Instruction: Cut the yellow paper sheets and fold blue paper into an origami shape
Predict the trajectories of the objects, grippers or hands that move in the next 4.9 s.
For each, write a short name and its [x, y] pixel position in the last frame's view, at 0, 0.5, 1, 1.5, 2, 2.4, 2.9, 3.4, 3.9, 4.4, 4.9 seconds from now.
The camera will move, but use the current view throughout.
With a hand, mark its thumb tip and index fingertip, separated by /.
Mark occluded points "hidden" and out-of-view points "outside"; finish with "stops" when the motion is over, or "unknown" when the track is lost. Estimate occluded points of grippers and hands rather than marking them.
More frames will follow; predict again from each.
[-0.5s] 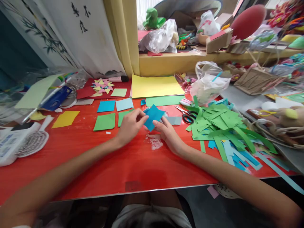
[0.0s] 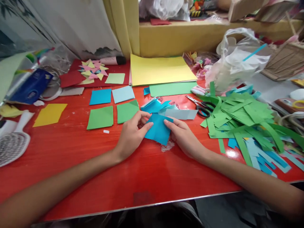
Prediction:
blue paper square: [159, 128] [161, 136] [165, 138] [166, 139] [168, 140] [163, 137] [162, 133] [160, 139] [163, 130] [162, 134] [164, 135]
left hand: [153, 123]/[150, 119] [152, 130]/[156, 130] [158, 137]/[161, 138] [158, 140]/[162, 140] [158, 141]/[162, 141] [158, 133]/[162, 133] [156, 129]/[160, 127] [159, 129]/[152, 135] [156, 125]/[151, 132] [157, 124]/[154, 127] [156, 123]/[153, 131]
right hand: [163, 120]/[158, 125] [161, 123]/[163, 131] [162, 124]/[164, 133] [162, 124]/[166, 134] [161, 127]/[162, 134] [162, 125]/[162, 129] [161, 126]/[160, 117] [159, 136]/[156, 117] [162, 125]/[162, 109] [160, 129]/[157, 114] [165, 123]/[157, 121]

